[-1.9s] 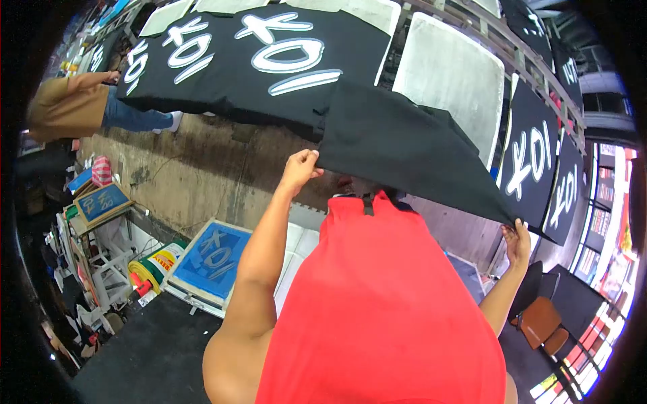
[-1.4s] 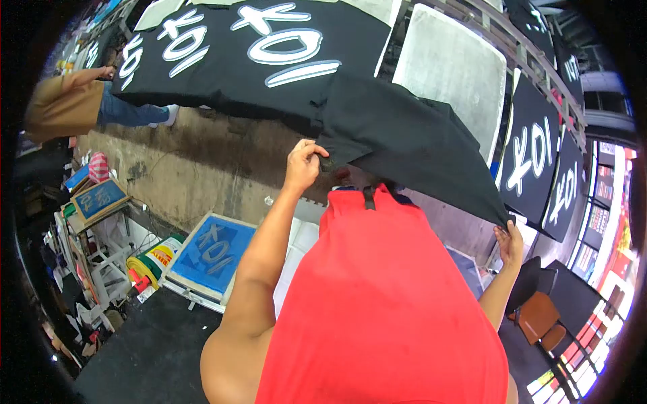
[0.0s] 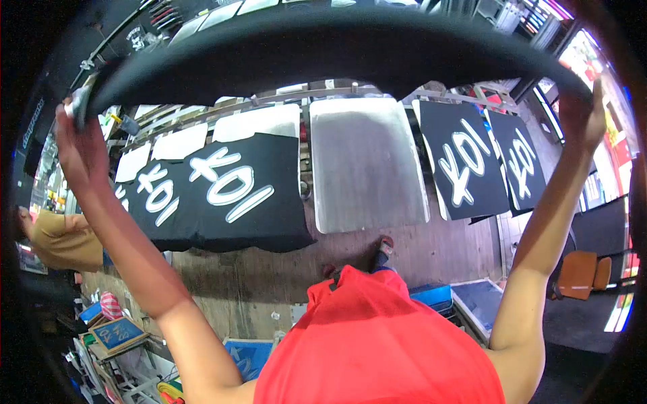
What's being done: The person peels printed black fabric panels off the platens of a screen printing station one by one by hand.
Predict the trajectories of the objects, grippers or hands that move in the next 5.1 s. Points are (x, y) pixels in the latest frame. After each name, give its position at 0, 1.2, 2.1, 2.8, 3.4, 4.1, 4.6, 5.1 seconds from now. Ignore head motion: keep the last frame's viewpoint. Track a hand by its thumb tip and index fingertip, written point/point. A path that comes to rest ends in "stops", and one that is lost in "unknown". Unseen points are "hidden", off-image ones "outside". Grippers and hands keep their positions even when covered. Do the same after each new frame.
black fabric panel with white 10K print: (334, 50) (335, 177) stops
black fabric panel with white 10K print: (463, 160) (463, 160) (463, 160) (481, 148) (471, 152) (494, 138) (453, 43) (466, 64)
left hand: (66, 118)/(73, 105) (268, 297)/(269, 288) (441, 242)/(436, 237) (487, 196)/(484, 198) (466, 187)/(462, 176) (530, 128)/(525, 127) unknown
right hand: (593, 83)/(570, 63) (424, 287)/(426, 286) (510, 206)/(493, 214) (512, 185)/(513, 180) (504, 169)/(502, 162) (519, 77)/(515, 74) (564, 31)/(563, 19) (590, 90)/(589, 86)

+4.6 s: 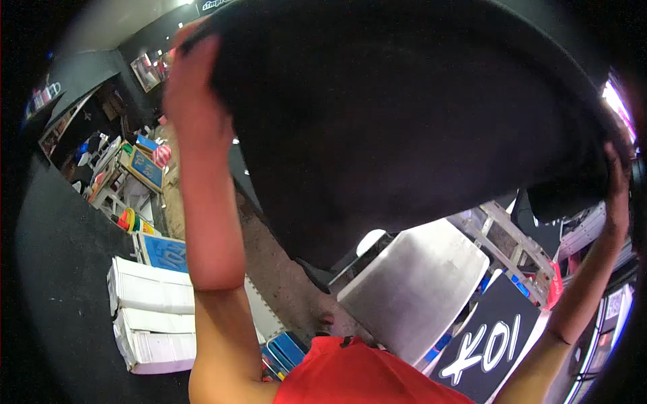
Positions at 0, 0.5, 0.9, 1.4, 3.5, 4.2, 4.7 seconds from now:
black fabric panel with white 10K print: (394, 126) (405, 153) (370, 275) (372, 279) (394, 225) (356, 298) (385, 283)
left hand: (238, 45)/(237, 30) (238, 82)/(241, 74) (257, 257)/(261, 253) (285, 243)/(290, 235) (195, 122)/(209, 116) (217, 261)/(220, 260) (312, 298)/(307, 297)
right hand: (601, 146)/(606, 123) (599, 269)/(603, 260) (430, 392)/(431, 380) (440, 333)/(443, 328) outside/(556, 383) outside outside

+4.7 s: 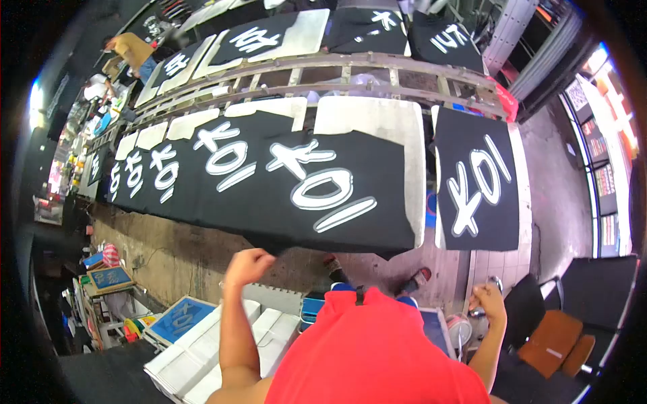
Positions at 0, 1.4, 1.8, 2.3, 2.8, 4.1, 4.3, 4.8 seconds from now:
black fabric panel with white 10K print: (477, 182) (522, 174) (520, 176) (509, 182) (529, 185) (260, 376) (232, 312) (214, 255)
left hand: (271, 257)/(268, 258) (537, 223)/(523, 205) (521, 213)/(517, 203) (572, 227)/(572, 213) (594, 277)/(599, 268) outside outside (107, 378)/(106, 370)
right hand: (475, 286)/(474, 290) (536, 229)/(531, 224) (531, 222)/(522, 207) (536, 149)/(532, 147) (592, 88)/(590, 74) (232, 156)/(214, 146) (228, 113)/(221, 114) (255, 90)/(247, 86)

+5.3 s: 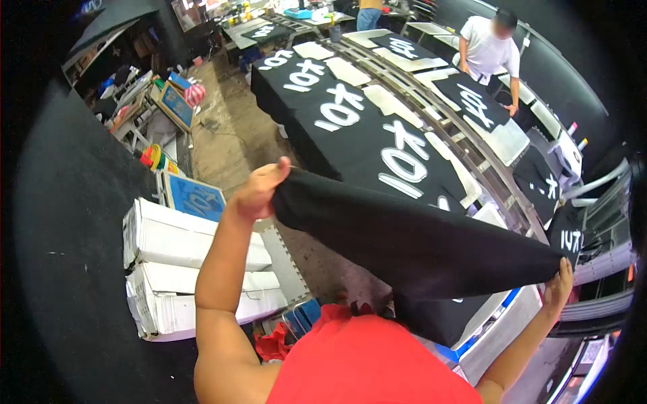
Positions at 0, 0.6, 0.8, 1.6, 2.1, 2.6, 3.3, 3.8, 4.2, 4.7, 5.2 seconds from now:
black fabric panel with white 10K print: (414, 242) (417, 252) (402, 263) (405, 253) (431, 297) (536, 249) (453, 309) (441, 268) (452, 265) (488, 252) (457, 257)
left hand: (282, 153)/(306, 176) (302, 161)/(319, 154) (314, 171)/(321, 162) (313, 192)/(319, 163) (226, 132)/(230, 113) outside (291, 180)/(296, 179) (430, 200)/(434, 194) (433, 203)/(434, 202) (440, 179)/(438, 182) (451, 193)/(450, 191)
right hand: (564, 256)/(561, 251) (548, 326)/(546, 321) (546, 333)/(542, 329) (539, 336)/(539, 325) (550, 386)/(554, 373) unknown

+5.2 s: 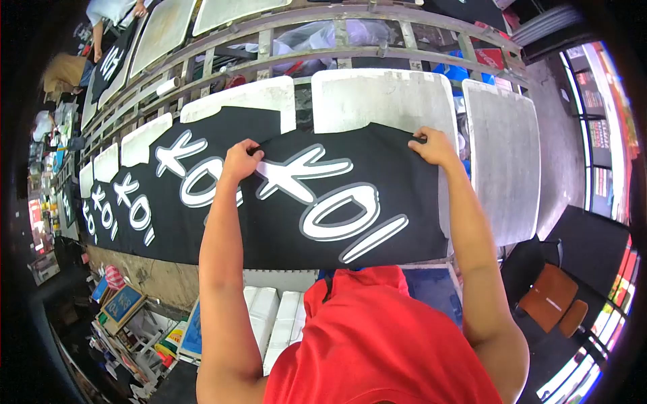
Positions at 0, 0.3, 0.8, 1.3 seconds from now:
black fabric panel with white 10K print: (346, 202) (345, 199) (343, 200) (350, 217)
left hand: (257, 150)/(255, 145) (258, 148)/(255, 145) (257, 153)/(257, 145) (248, 208)/(248, 201)

